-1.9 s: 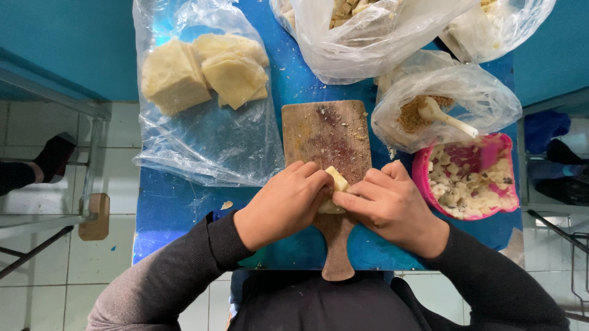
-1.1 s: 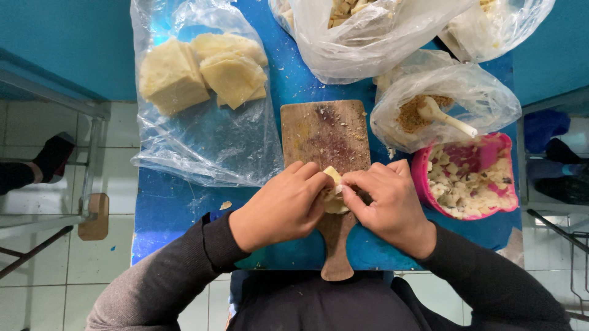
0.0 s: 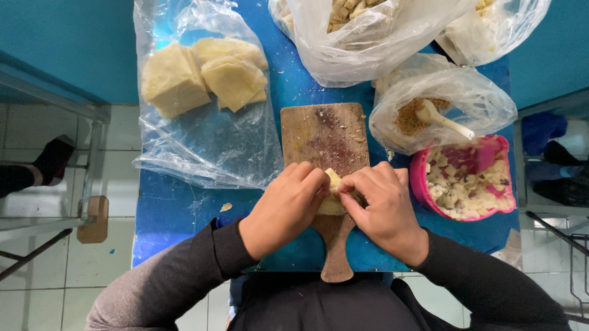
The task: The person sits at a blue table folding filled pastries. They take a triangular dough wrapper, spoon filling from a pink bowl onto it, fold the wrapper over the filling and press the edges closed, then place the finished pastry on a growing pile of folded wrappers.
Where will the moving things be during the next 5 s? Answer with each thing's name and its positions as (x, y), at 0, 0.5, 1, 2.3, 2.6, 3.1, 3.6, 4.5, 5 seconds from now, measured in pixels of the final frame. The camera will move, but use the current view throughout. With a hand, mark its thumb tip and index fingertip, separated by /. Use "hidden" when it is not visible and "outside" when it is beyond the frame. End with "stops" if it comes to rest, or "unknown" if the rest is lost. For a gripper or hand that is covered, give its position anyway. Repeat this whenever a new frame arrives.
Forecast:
small rolled dough wrapper: (333, 183) (334, 184) (333, 179) (331, 173) (332, 173) (333, 171) (333, 172) (333, 163) (339, 164)
left hand: (324, 193)/(325, 188) (325, 201)/(323, 193) (321, 194)/(322, 190) (322, 182)/(324, 179) (322, 190)/(321, 184) (316, 187)/(324, 179) (318, 185)/(324, 175) (326, 181)/(332, 148) (325, 170)/(328, 155)
right hand: (342, 196)/(344, 191) (339, 202)/(339, 179) (339, 191)/(336, 177) (340, 180)/(337, 176) (338, 187)/(337, 181) (340, 183)/(342, 178) (340, 184)/(337, 171) (347, 172)/(336, 150) (345, 183)/(343, 153)

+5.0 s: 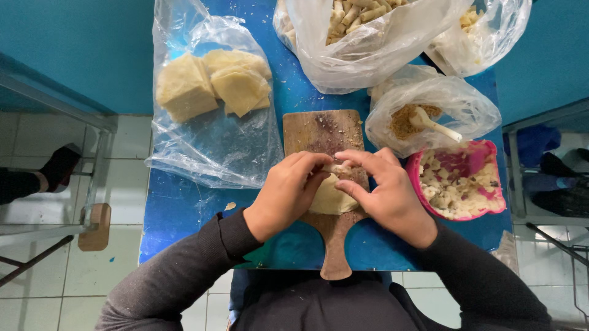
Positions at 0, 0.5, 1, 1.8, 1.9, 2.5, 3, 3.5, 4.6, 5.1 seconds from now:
small rolled dough wrapper: (338, 168) (339, 172) (359, 196) (371, 188) (371, 188) (373, 191) stops
left hand: (325, 175)/(327, 159) (330, 180)/(328, 165) (353, 198)/(361, 186) (368, 188)/(380, 180) (367, 189)/(380, 181) (369, 192)/(383, 180) (370, 193)/(384, 181) (370, 195)/(384, 181) (368, 194)/(379, 181) (367, 194)/(376, 184)
right hand: (344, 187)/(342, 158) (359, 192)/(365, 153) (459, 182)/(428, 165) (454, 169)/(438, 162) (452, 171)/(441, 167) (464, 169)/(452, 163) (466, 181)/(450, 161) (468, 186)/(437, 171) (423, 225)/(385, 212) (425, 229)/(389, 219)

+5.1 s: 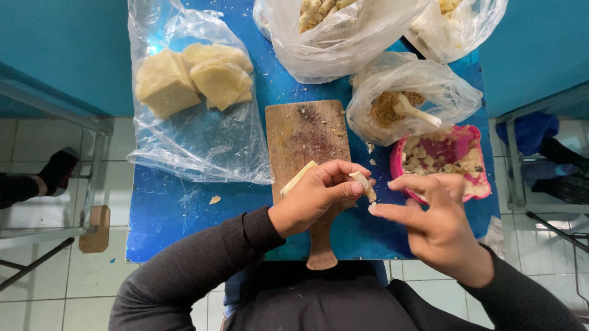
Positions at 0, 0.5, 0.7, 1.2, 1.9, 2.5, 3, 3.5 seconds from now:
right hand: (414, 218)/(378, 209) (407, 200)/(386, 190) (417, 213)/(386, 198) (415, 209)/(380, 195) (410, 223)/(382, 211) (413, 219)/(380, 207) (422, 212)/(376, 210) (412, 217)/(383, 203)

